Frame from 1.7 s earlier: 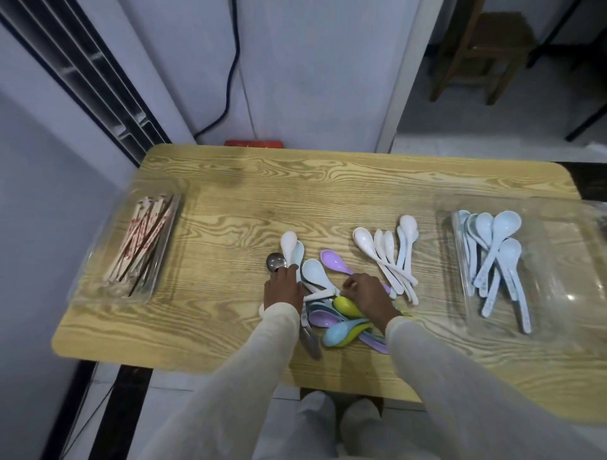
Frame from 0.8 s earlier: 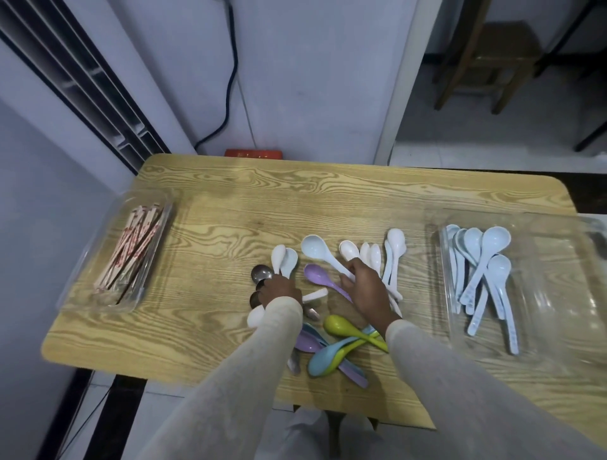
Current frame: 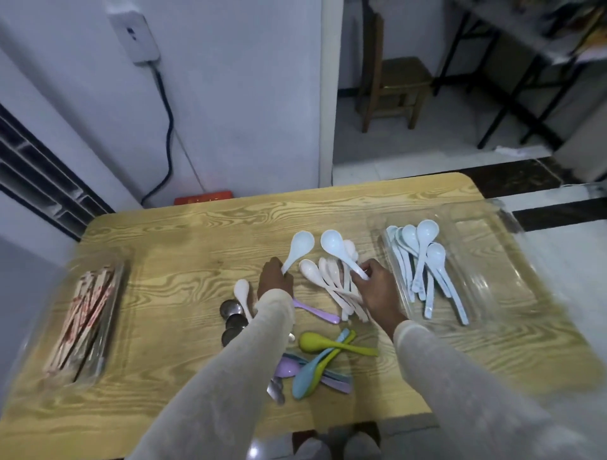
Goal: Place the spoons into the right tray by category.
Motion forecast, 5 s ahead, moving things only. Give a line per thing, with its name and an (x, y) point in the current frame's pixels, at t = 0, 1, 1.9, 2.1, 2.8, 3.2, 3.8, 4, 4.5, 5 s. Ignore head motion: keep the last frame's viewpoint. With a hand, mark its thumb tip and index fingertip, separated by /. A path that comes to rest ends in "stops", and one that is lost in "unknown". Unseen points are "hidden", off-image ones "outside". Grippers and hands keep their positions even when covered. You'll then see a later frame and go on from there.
pale blue soup spoon: (342, 253) (436, 237) hidden hidden hidden hidden hidden hidden hidden hidden
pale blue soup spoon: (295, 252) (421, 241) hidden hidden hidden hidden hidden hidden hidden hidden
pale blue soup spoon: (348, 273) (348, 273) (348, 273) (348, 273) (348, 273) (347, 257) (346, 271) (341, 278) (308, 279) (301, 296)
wide white soup spoon: (349, 261) (349, 261) (349, 261) (349, 261) (350, 257) (313, 236) stops
white plastic spoon: (327, 283) (327, 283) (327, 283) (327, 283) (327, 283) (324, 296) (337, 310) stops
left hand: (283, 275)/(283, 273) (420, 254)/(411, 247) (327, 290)/(318, 265) (312, 291)/(306, 267) (287, 297)/(286, 272) (286, 291)/(286, 270) (287, 298)/(284, 275) (273, 298)/(270, 275) (251, 331)/(242, 317) (238, 373)/(230, 352)
right hand: (353, 274)/(358, 276) (457, 251)/(445, 240) (370, 282)/(357, 272) (357, 285)/(345, 278) (347, 280)/(351, 280) (348, 271)/(357, 276) (348, 275)/(351, 275) (341, 283)/(352, 286) (314, 297)/(326, 303) (310, 306)/(323, 313)

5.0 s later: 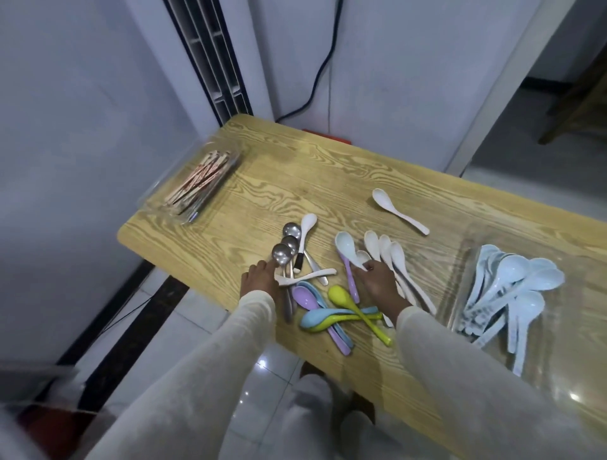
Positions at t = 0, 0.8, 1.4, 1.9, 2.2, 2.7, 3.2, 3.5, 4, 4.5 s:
pale blue soup spoon: (352, 254) (342, 251) (333, 238) (343, 226) (382, 217) (529, 284) (546, 285) hidden hidden hidden
large metal spoon: (285, 277) (285, 277) (289, 263) (301, 210) (337, 197) (456, 227) (509, 287) (523, 328) stops
left hand: (269, 278)/(272, 261) (277, 258)/(269, 257) (287, 266)/(279, 266) (301, 216)/(304, 213) (318, 210)/(327, 204) (433, 230)/(439, 233) (516, 282)/(508, 269) (474, 264)/(469, 242) (354, 251)/(347, 235) (289, 252)/(283, 243)
right hand: (354, 267)/(362, 279) (343, 264)/(349, 275) (332, 250)/(336, 256) (344, 239)/(344, 244) (379, 234)/(378, 240) (517, 307)/(510, 311) (570, 298)/(558, 283) (523, 275)/(514, 259) (407, 252)/(403, 240) (331, 250)/(332, 242)

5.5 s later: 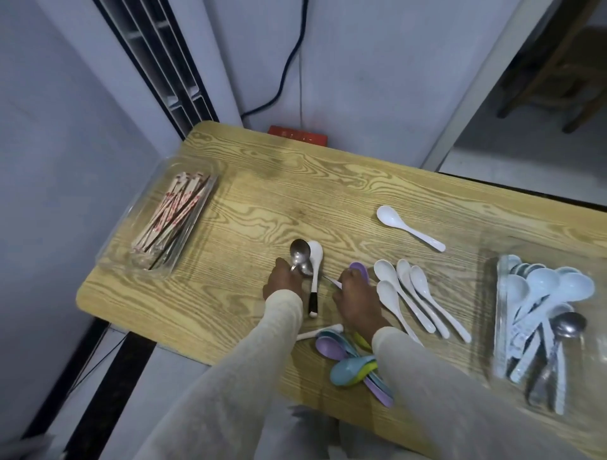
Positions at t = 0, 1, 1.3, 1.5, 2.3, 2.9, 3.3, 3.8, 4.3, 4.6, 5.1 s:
metal spoon: (297, 259) (406, 252) (500, 274) (534, 293) (517, 315) stops
metal spoon: (324, 276) (468, 280) (565, 319) (554, 336) (561, 335) stops
white spoon with black handle: (315, 275) (315, 275) (315, 275) (315, 275) (315, 275) (320, 264) (316, 251) (349, 229) (390, 216) (453, 229) (554, 272)
wide white soup spoon: (408, 228) (408, 228) (408, 228) (408, 228) (408, 228) (408, 228) (408, 228) (398, 226) (456, 218) (552, 245) outside
left hand: (291, 273)/(285, 271) (400, 266)/(398, 261) (504, 292)/(497, 286) (549, 315)/(537, 305) (412, 309)/(408, 290) (317, 284)/(307, 273) (304, 260)/(302, 263) (340, 243)/(339, 237) (382, 228)/(375, 222) (444, 239)/(438, 232) (564, 290)/(550, 280)
right hand: (339, 290)/(342, 283) (480, 311)/(479, 308) (571, 349)/(562, 347) (592, 359)/(577, 354) (481, 302)/(464, 290) (413, 265)/(403, 257) (421, 255)/(417, 242) (425, 243)/(422, 234) (470, 246)/(476, 241) (561, 281)/(565, 278) outside

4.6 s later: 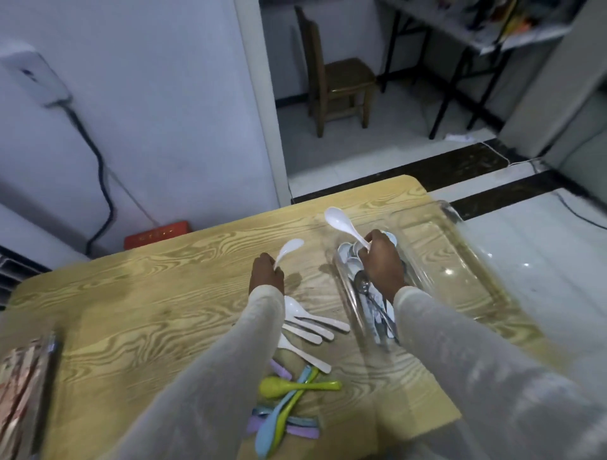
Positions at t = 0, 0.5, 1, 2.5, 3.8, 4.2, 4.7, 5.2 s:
white spoon with black handle: (284, 252) (366, 241) (425, 233) (439, 276) stops
wide white soup spoon: (347, 227) (425, 235) hidden (460, 254) stops
white plastic spoon: (313, 317) (313, 317) (313, 317) (313, 317) (297, 280) (297, 272) (394, 238) (454, 236)
white plastic spoon: (307, 326) (307, 326) (307, 326) (307, 326) (285, 306) (280, 304) (347, 240) (430, 233)
left hand: (275, 267)/(271, 263) (368, 253)/(360, 250) (436, 247)/(425, 240) (260, 374)/(246, 353) (310, 327)/(306, 329) (291, 330)/(281, 329) (350, 261)/(345, 260) (438, 245)/(423, 239)
right hand: (364, 248)/(366, 244) (439, 255)/(442, 255) (464, 235)/(452, 233) (316, 333)/(307, 317) (322, 288)/(312, 283) (326, 279)/(317, 274) (418, 253)/(415, 246) (475, 236)/(465, 227)

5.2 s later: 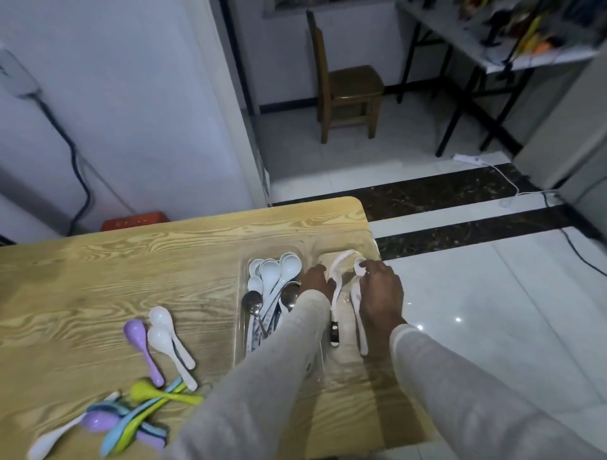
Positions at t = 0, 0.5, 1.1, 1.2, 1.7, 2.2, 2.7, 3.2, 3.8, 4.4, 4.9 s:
white plastic spoon: (360, 269) (361, 290) (362, 315) (362, 315) (362, 315) (362, 315) (362, 315) hidden hidden hidden hidden
white plastic spoon: (339, 263) (341, 271) (344, 280) (344, 280) (344, 280) (344, 280) (344, 280) hidden hidden hidden hidden
white plastic spoon: (172, 335) (172, 335) (172, 335) (172, 335) (172, 326) (180, 303) (192, 287) (323, 276) (346, 278) hidden hidden
white plastic spoon: (171, 355) (171, 355) (171, 355) (171, 355) (171, 355) (163, 339) (165, 311) (262, 267) (335, 290) hidden hidden
left hand: (329, 278)/(322, 269) (281, 292)/(275, 272) (156, 353)/(150, 339) (142, 362)/(133, 344) (151, 366)/(152, 357) (170, 357)/(168, 349) (160, 337)/(159, 334) (253, 289)/(248, 283) (328, 289)/(321, 272) (191, 351)/(174, 332) (110, 395)/(105, 375)
right hand: (370, 275)/(365, 262) (319, 274)/(313, 257) (199, 332)/(194, 318) (187, 340)/(183, 326) (177, 351)/(185, 343) (192, 325)/(193, 319) (198, 306)/(206, 307) (325, 295)/(331, 289) (358, 277)/(351, 262) (232, 323)/(221, 310) (158, 365)/(162, 349)

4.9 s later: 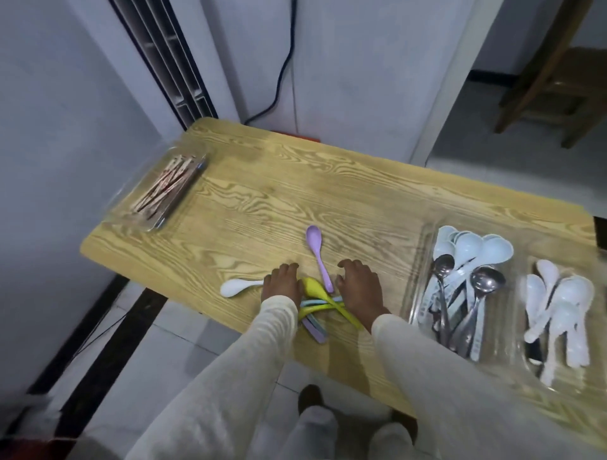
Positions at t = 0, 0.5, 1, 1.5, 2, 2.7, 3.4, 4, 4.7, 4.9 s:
purple plastic spoon: (319, 256) (315, 248) (353, 251) (367, 261) (380, 243) (548, 298) (539, 296) stops
lime green plastic spoon: (331, 302) (331, 302) (331, 302) (318, 292) (353, 260) (541, 261) (559, 312) stops
sky blue plastic spoon: (316, 303) (316, 303) (316, 303) (316, 303) (316, 303) (316, 303) (316, 303) (316, 303) (306, 279) (339, 249)
left hand: (297, 278)/(294, 260) (293, 268)/(295, 253) (343, 326)/(336, 311) (337, 307)/(323, 301) (344, 281)/(334, 275) (535, 273)/(522, 264) (433, 266)/(423, 245) (294, 300)/(292, 279) (288, 288)/(295, 272) (308, 293)/(313, 277)
right hand: (339, 275)/(340, 264) (330, 267)/(332, 260) (376, 276)/(370, 265) (398, 284)/(389, 273) (401, 257)/(402, 254) (593, 302)/(588, 309) (481, 262)/(471, 245) (337, 299)/(331, 289) (333, 284)/(331, 281) (359, 272)/(357, 267)

